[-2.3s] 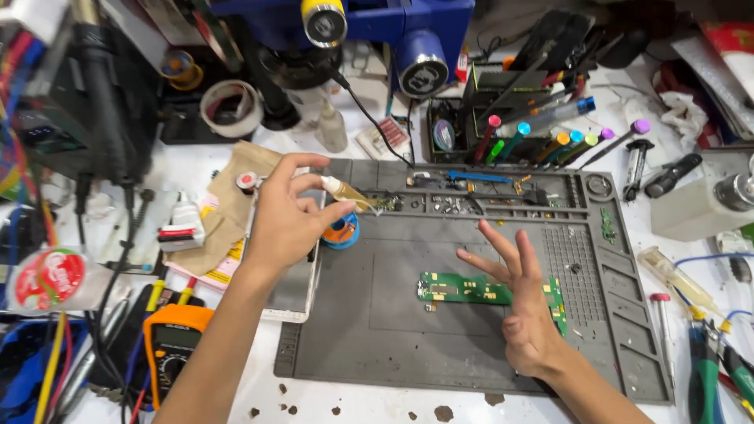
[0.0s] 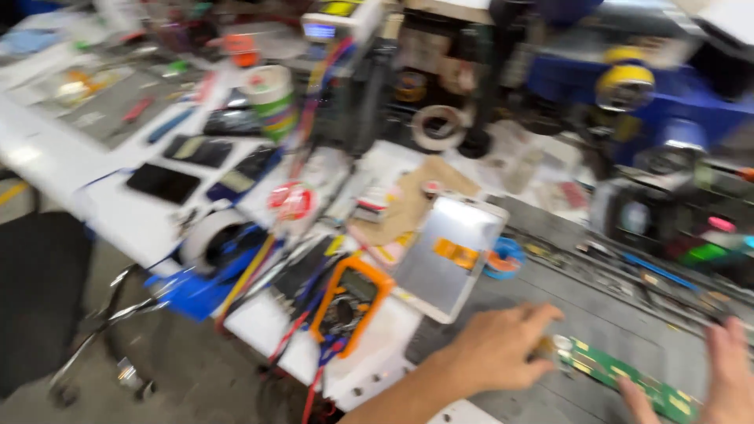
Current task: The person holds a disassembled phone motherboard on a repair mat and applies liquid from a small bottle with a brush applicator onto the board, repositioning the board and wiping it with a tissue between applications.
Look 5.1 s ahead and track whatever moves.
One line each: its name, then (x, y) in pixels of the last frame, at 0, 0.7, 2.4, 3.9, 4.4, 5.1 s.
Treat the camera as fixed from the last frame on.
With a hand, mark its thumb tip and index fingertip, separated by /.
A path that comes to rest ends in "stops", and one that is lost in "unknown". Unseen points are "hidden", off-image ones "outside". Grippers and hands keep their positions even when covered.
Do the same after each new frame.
crumpled white tissue: outside outside outside (669, 285) (727, 364) outside
left hand: (553, 369)/(557, 316) (473, 404)/(470, 350) outside (641, 311)/(658, 279) (680, 349)/(671, 360) (736, 381)/(744, 368)
right hand: (624, 379)/(722, 330) (634, 393)/(711, 332) (623, 383)/(671, 326) outside (717, 423)/outside outside

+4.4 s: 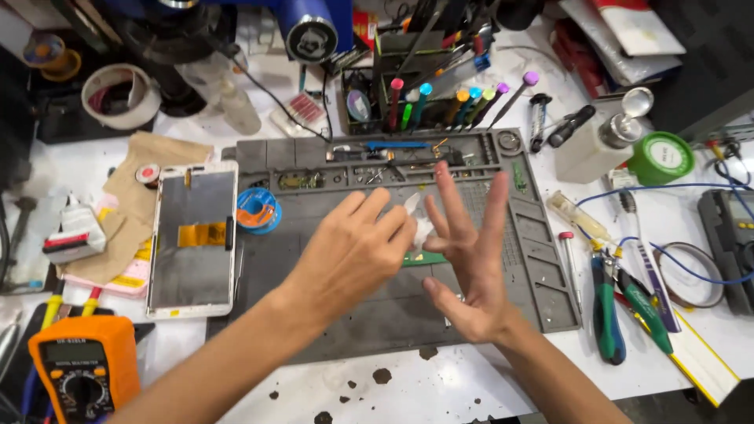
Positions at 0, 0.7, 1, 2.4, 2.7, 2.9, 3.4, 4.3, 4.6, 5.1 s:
small bottle of amber flux: (333, 274) (333, 274) (333, 274) (333, 274) (334, 279) (339, 279) (335, 284) (363, 287) (357, 280) (340, 270)
white needle-tip bottle cap: (332, 269) (332, 269) (332, 269) (332, 269) (350, 275) (359, 268) (351, 276) (386, 278) (381, 274) (364, 259)
crumpled white tissue: (417, 220) (422, 225) (402, 237) (537, 182) (537, 179) (559, 188) (631, 215) (631, 215) (631, 215) (677, 223)
left hand: (396, 223)/(395, 237) (426, 231)/(434, 214) (410, 234)/(421, 241) (338, 290)/(333, 250) (358, 282)/(337, 270) (358, 288)/(334, 269) (343, 284)/(320, 277) (358, 299)/(324, 270) (350, 286)/(336, 266) (338, 277)/(319, 257)
right hand: (428, 273)/(505, 183) (469, 265)/(480, 169) (404, 255)/(409, 235) (534, 179)/(564, 189) (534, 170)/(553, 173) (578, 162)/(588, 159) (579, 183)/(592, 162) (382, 290)/(388, 271) (379, 287)/(382, 260) (673, 227)/(686, 214)

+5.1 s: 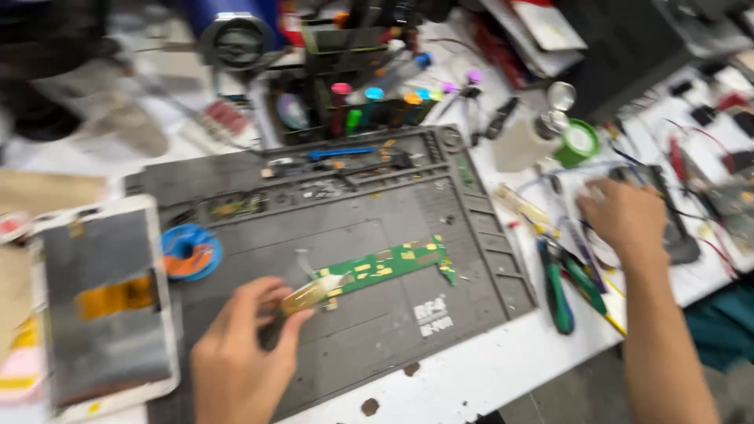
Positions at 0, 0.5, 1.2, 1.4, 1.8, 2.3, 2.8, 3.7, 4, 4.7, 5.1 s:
small bottle of amber flux: (303, 298) (278, 318) (278, 318) (278, 318) (267, 314) (263, 313) (251, 324) (269, 326) (289, 301) (268, 311) (274, 316)
white needle-tip bottle cap: (331, 283) (299, 296) (296, 296) (294, 295) (284, 290) (260, 276) (244, 284) (301, 304) (326, 275) (293, 285) (302, 292)
crumpled white tissue: (593, 194) (299, 323) (291, 276) (267, 309) (316, 301) (297, 311) (391, 289) (586, 251) stops
left hand: (304, 308)/(279, 290) (282, 331)/(248, 306) (288, 333)/(246, 311) (288, 332)/(247, 307) (274, 329)/(249, 315) (246, 322)/(265, 314) (229, 335)/(243, 335) (280, 342)/(214, 325) (307, 313)/(235, 300) (287, 325)/(213, 334) (291, 327)/(215, 326)
right hand: (588, 198)/(595, 185) (337, 319)/(318, 308) (326, 277)/(310, 276) (306, 302)/(284, 290) (349, 297)/(332, 298) (327, 292)/(319, 291) (417, 281)/(423, 254) (321, 321)/(315, 287) (329, 288)/(327, 265) (315, 296)/(293, 236) (304, 302)/(307, 277)

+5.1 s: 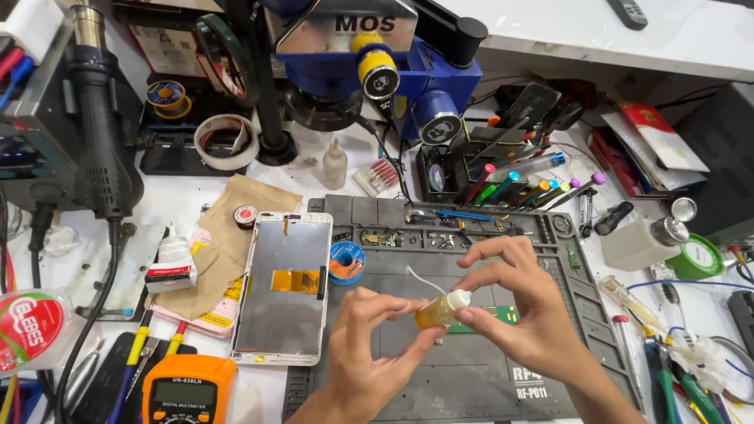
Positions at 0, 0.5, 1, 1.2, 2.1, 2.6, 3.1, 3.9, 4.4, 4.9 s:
small bottle of amber flux: (435, 312) (438, 316) (444, 319) (445, 320) (450, 324) (450, 328) (446, 331) (402, 329) stops
white needle-tip bottle cap: (458, 300) (462, 301) (469, 306) (468, 307) (475, 311) (512, 278) (529, 265) (683, 311) (662, 324) (746, 353)
left hand: (441, 326)/(402, 304) (446, 329)/(415, 304) (449, 336)/(420, 308) (449, 336)/(422, 308) (451, 343)/(415, 308) (443, 341)/(417, 307) (443, 340)/(417, 308) (404, 333)/(404, 311) (408, 334)/(397, 311) (406, 330)/(381, 306)
right hand: (458, 309)/(459, 292) (465, 309)/(463, 293) (475, 314)/(466, 288) (467, 314)/(468, 302) (479, 314)/(471, 304) (523, 282)/(500, 278) (542, 256)/(516, 271) (687, 314)/(681, 303) (672, 330)/(672, 318) (750, 353)/(730, 341)

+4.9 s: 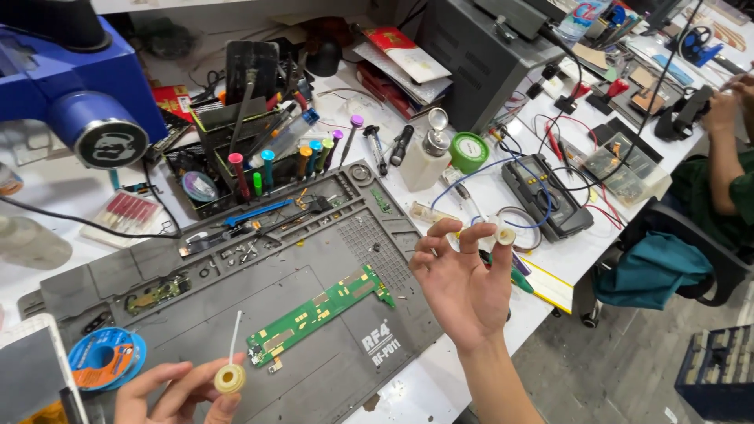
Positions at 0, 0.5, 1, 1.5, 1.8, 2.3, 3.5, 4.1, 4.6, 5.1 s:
small bottle of amber flux: (229, 379) (231, 383) (243, 382) (232, 376) (234, 374) (232, 375) (230, 373) (242, 374) (248, 370) (248, 368)
white needle-tip bottle cap: (504, 236) (530, 209) (501, 205) (482, 202) (482, 202) (482, 202) (537, 135) (323, 95) (278, 157) (293, 222)
crumpled white tissue: (491, 241) (491, 241) (491, 241) (491, 241) (492, 230) (527, 230) (556, 165) (374, 152) (333, 177) (334, 242)
left hand: (235, 384)/(192, 378) (236, 388)/(186, 383) (244, 393)/(202, 376) (235, 388)/(190, 377) (236, 390)/(194, 371) (234, 394)/(192, 371) (231, 388)/(189, 371) (243, 388)/(203, 372) (247, 387)/(207, 375) (244, 386)/(211, 372)
right hand: (506, 236)/(492, 232) (535, 206)/(522, 202) (495, 179)/(496, 178) (485, 234)/(496, 214) (502, 221)/(515, 221) (536, 220)/(525, 202) (529, 141)/(529, 122) (337, 107)/outside (297, 159)/(311, 92) (294, 232)/(311, 158)

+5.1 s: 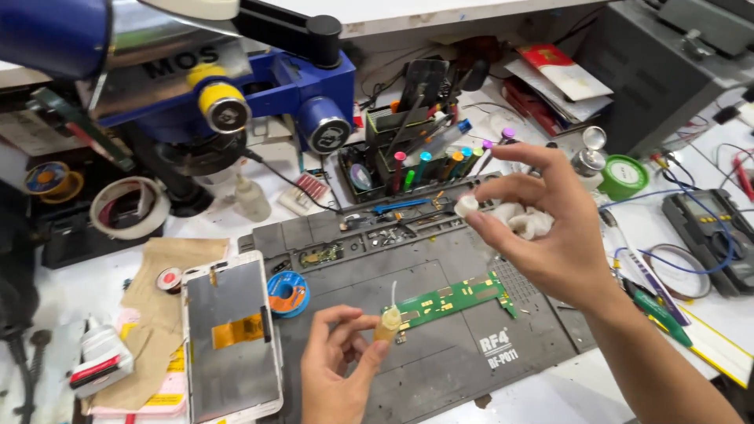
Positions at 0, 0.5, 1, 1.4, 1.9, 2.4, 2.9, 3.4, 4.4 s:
small bottle of amber flux: (388, 326) (391, 322) (390, 334) (399, 340) (397, 335) (392, 341) (396, 332) (420, 355) hidden
white needle-tip bottle cap: (467, 206) (500, 164) (553, 196) (587, 217) (624, 239) stops
crumpled white tissue: (521, 221) (534, 195) (616, 203) (566, 228) (494, 262) (409, 327) (421, 321) (430, 340) (422, 381)
left hand: (384, 340)/(359, 321) (387, 339)/(364, 321) (390, 343)/(368, 326) (398, 348)/(375, 332) (399, 347)/(375, 336) (397, 346)/(388, 335) (395, 341)/(393, 326) (412, 357)/(417, 345) (422, 391)/(416, 420)
right hand: (467, 214)/(493, 154) (506, 175)/(537, 146) (608, 193)/(621, 175) (639, 211)/(641, 200) (506, 268)/(505, 253) (416, 336)/(412, 334) (424, 331)/(404, 316) (432, 344)/(427, 325) (427, 382)/(443, 359)

